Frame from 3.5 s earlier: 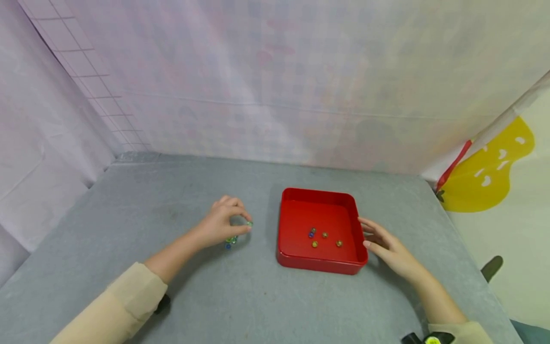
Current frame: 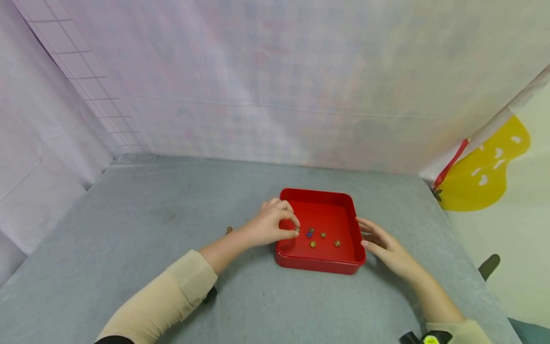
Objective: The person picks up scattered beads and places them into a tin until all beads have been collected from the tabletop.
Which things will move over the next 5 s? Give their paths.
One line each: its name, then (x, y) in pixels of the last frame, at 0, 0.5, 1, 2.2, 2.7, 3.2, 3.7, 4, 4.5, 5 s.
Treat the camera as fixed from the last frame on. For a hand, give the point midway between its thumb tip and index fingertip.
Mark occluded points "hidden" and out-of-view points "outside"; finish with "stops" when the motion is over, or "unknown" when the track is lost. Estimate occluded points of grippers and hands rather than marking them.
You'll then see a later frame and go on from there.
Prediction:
green glass bead: (297, 229) (297, 233) (298, 233) (305, 243) stops
left hand: (306, 230) (306, 234) (306, 234) (298, 228) (291, 228) (285, 228) (274, 229) (268, 230) (256, 232) (249, 234)

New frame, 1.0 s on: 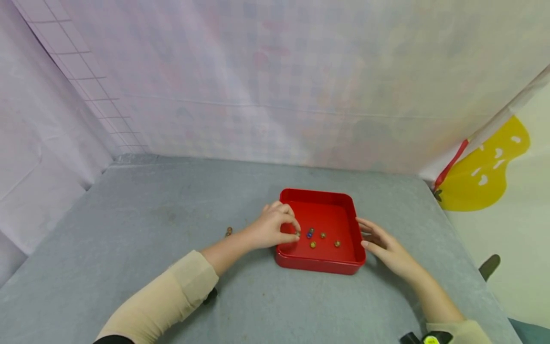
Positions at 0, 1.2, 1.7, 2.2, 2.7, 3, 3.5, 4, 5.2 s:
green glass bead: (297, 233) (305, 243) stops
left hand: (306, 234) (298, 228) (291, 228) (285, 228) (274, 229) (268, 230) (256, 233) (249, 235) (238, 237)

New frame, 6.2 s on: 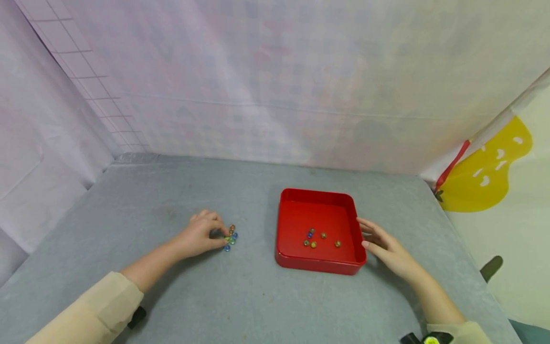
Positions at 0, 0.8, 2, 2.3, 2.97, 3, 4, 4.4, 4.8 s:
yellow glass bead: (227, 239) (226, 238) (226, 233) (224, 230) (227, 228) (227, 228) (244, 220) (256, 219) (267, 217)
left hand: (238, 239) (238, 240) (238, 233) (235, 230) (238, 229) (239, 229) (255, 221) (266, 220) (277, 218)

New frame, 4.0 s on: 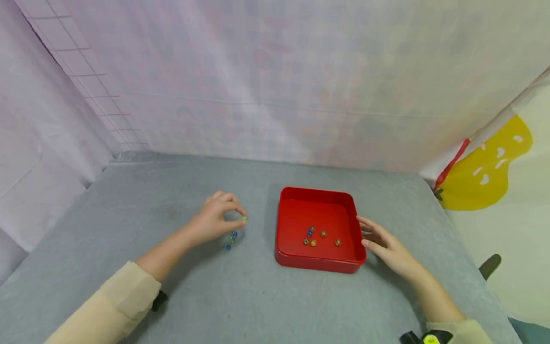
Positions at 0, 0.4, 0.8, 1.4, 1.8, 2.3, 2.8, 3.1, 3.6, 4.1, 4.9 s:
yellow glass bead: (244, 219) (256, 217) (267, 214) (280, 213) (285, 213) (291, 218) (296, 225) (297, 228) (297, 231) (310, 245) (310, 245)
left hand: (255, 220) (266, 219) (277, 217) (289, 216) (294, 217) (299, 221) (303, 228) (304, 230) (304, 231) (304, 231) (303, 227)

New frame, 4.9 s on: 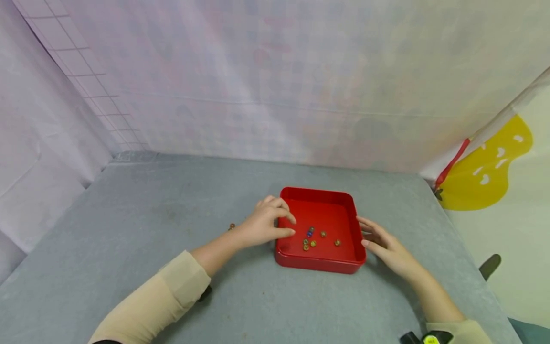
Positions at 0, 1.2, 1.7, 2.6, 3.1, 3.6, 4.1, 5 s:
left hand: (302, 227) (289, 228) (281, 231) (261, 232) (250, 231) (244, 229) stops

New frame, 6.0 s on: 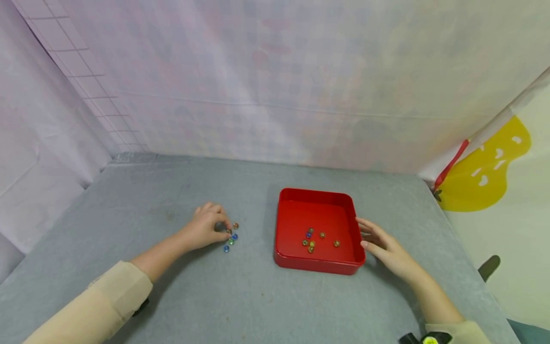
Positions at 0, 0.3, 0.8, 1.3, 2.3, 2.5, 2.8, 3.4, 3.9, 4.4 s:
brownish glass bead: (229, 231) (228, 230) (232, 228) (236, 226) (253, 219) (256, 220) (261, 219) (272, 218) (282, 218) (289, 223)
left hand: (241, 233) (241, 231) (243, 231) (247, 229) (263, 223) (267, 222) (272, 221) (282, 221) (292, 221) (299, 225)

